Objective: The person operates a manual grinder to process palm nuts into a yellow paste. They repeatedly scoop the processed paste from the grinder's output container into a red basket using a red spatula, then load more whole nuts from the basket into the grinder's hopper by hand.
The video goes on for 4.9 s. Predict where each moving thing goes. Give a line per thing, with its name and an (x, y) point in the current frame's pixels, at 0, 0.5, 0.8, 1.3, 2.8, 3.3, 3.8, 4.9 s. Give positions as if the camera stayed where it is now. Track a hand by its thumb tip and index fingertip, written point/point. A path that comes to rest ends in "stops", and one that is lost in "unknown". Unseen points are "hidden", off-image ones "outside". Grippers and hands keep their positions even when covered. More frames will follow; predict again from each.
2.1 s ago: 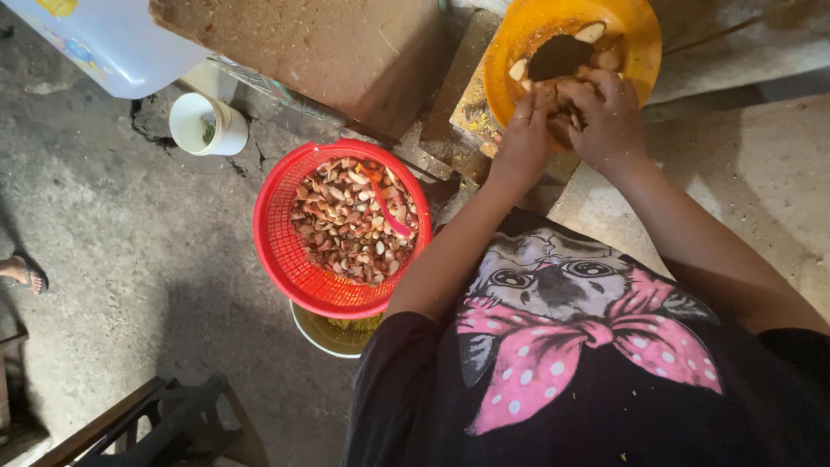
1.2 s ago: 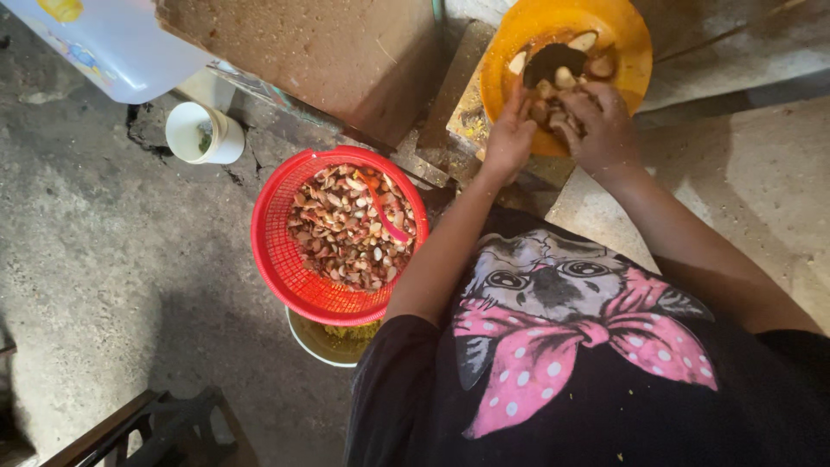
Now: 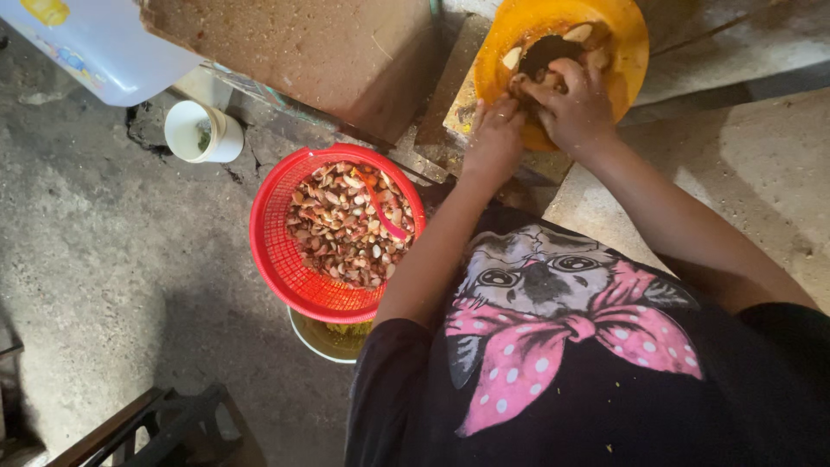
handful of brown nut pieces: (538, 86) (528, 78) (530, 79) (560, 91) hidden hidden hidden hidden
left hand: (519, 131)/(523, 107) (522, 132)/(524, 98) (523, 128)/(527, 102) (527, 159)/(534, 112) (534, 130)/(538, 122) (541, 123)/(552, 81) (335, 227)/(350, 211) (305, 272)/(321, 251)
right hand: (539, 111)/(533, 94) (539, 113)/(536, 83) (546, 89)/(539, 68) (568, 114)/(593, 45) (526, 79)/(532, 76) (590, 67)/(576, 52) (387, 212)/(376, 188) (300, 283)/(294, 265)

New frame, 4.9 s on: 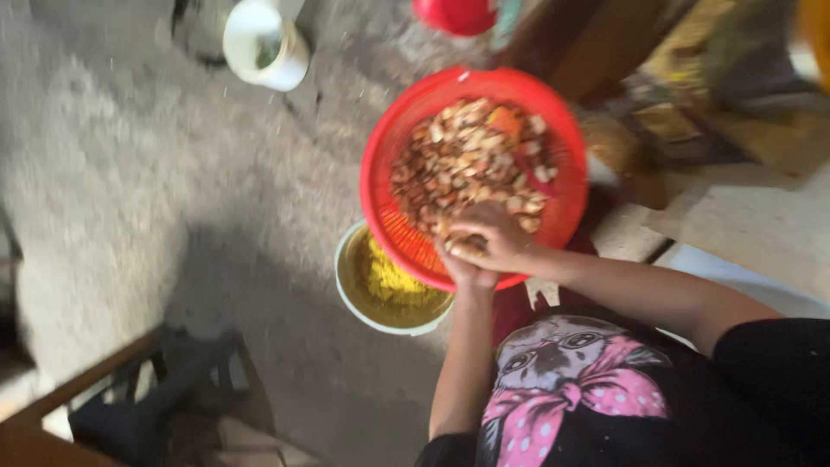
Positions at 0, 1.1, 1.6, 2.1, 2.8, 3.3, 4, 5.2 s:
handful of brown nut pieces: (464, 243) outside outside (821, 75) (812, 75) (811, 46) (819, 55) (829, 54)
left hand: (439, 236)/(464, 214) (829, 49)/outside (810, 52)/(756, 54) (786, 41)/(790, 43) (782, 44)/(763, 23) (794, 130)/(827, 35) (771, 106)/(793, 77) (769, 53)/outside
right hand: (459, 251)/(455, 228) outside outside (822, 118)/outside (813, 107)/outside (802, 84)/outside (824, 71)/outside (829, 102)/(821, 89)

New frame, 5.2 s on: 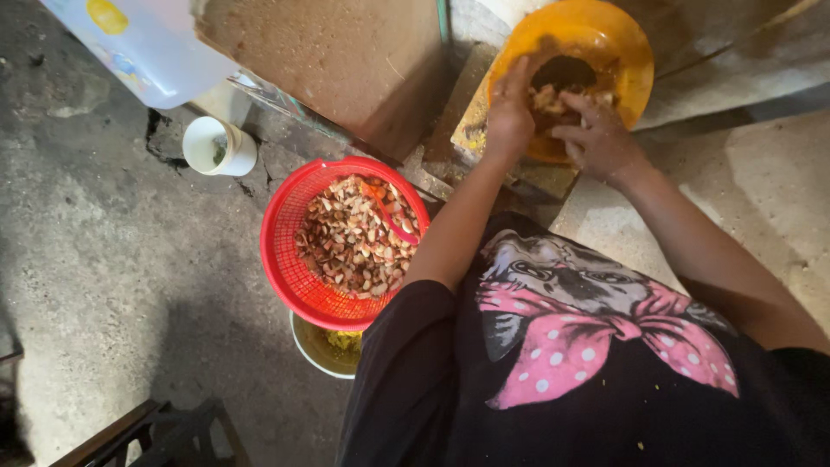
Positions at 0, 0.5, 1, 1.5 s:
left hand: (523, 108)/(524, 61) (547, 121)/(532, 78) (530, 118)/(519, 73) (552, 141)/(528, 84)
right hand: (571, 143)/(556, 133) (575, 129)/(567, 111) (555, 130)/(560, 89) (557, 124)/(577, 72)

